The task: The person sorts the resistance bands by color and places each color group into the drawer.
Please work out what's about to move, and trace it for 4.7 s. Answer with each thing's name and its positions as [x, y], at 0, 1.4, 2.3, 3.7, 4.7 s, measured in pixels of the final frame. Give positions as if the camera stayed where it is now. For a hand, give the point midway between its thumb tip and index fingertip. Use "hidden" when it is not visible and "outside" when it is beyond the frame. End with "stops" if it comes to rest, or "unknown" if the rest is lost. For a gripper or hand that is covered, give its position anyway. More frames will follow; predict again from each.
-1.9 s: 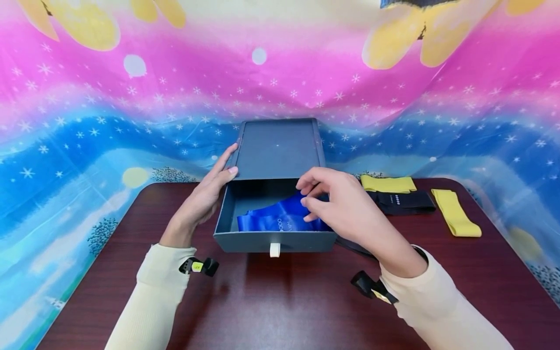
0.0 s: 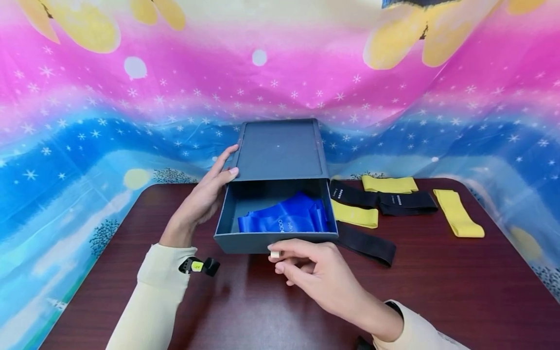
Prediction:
gray plastic drawer with white tab: [276, 233] [271, 192] [279, 192] stops
gray plastic drawer with white tab: hidden [275, 214] [275, 214] [276, 223] [280, 243]
right hand: [275, 258] [277, 199] [288, 219] [279, 230] [278, 270]

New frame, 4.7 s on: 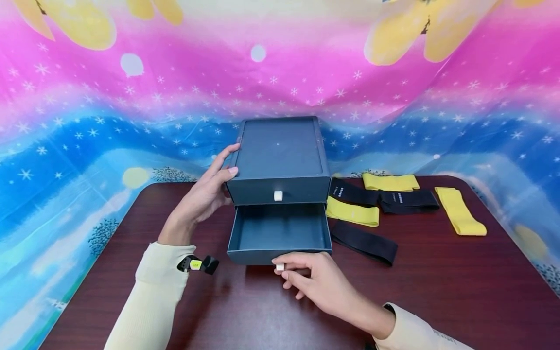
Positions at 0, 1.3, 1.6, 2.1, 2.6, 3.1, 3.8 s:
right hand: [277, 270] [342, 241] [370, 234] [384, 244] [386, 251] [387, 249] [385, 230]

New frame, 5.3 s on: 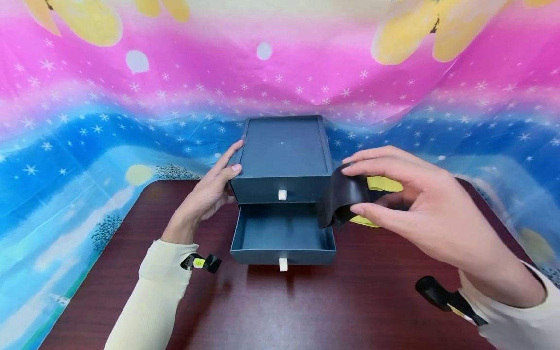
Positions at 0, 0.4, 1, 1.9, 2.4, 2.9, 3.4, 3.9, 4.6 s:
black resistance band: [339, 197] [292, 215] [255, 225] [277, 236] [283, 236] [287, 238] stops
right hand: [349, 192] [294, 207] [251, 219] [291, 233] [304, 234] [312, 228] [336, 211] [367, 191] [375, 191]

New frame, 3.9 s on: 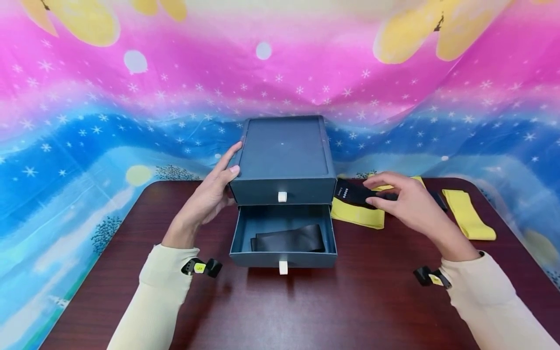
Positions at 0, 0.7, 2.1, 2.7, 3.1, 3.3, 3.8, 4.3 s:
black resistance band: [355, 193] [355, 193] [358, 194] [363, 185] [368, 183] [370, 183] [375, 182] [376, 178]
right hand: [368, 192] [377, 192] [376, 195] [373, 177] [376, 172] [379, 171] [385, 172] [391, 173]

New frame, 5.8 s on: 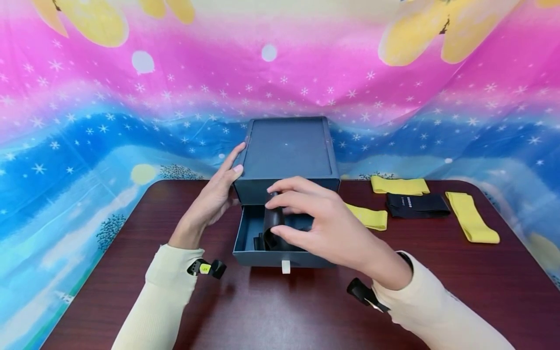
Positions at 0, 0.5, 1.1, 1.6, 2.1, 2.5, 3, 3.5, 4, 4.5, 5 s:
black resistance band: [273, 225] [247, 226] [234, 226] [270, 235] [284, 237] stops
right hand: [272, 221] [244, 221] [231, 221] [279, 230] [306, 237] [318, 234] [339, 225] [386, 207] [423, 201] [437, 201] [445, 204]

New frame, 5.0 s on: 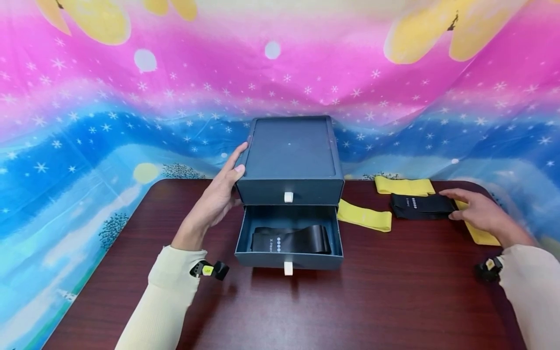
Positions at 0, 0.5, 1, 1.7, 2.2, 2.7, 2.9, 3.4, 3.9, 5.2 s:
black resistance band: [423, 206] [423, 206] [422, 203] [416, 200] [408, 196] [398, 196] [397, 195] [363, 196] [308, 215] [254, 225]
right hand: [451, 205] [455, 206] [448, 200] [432, 189] [428, 184] [420, 184] [413, 183] [379, 191] [314, 206] [250, 218]

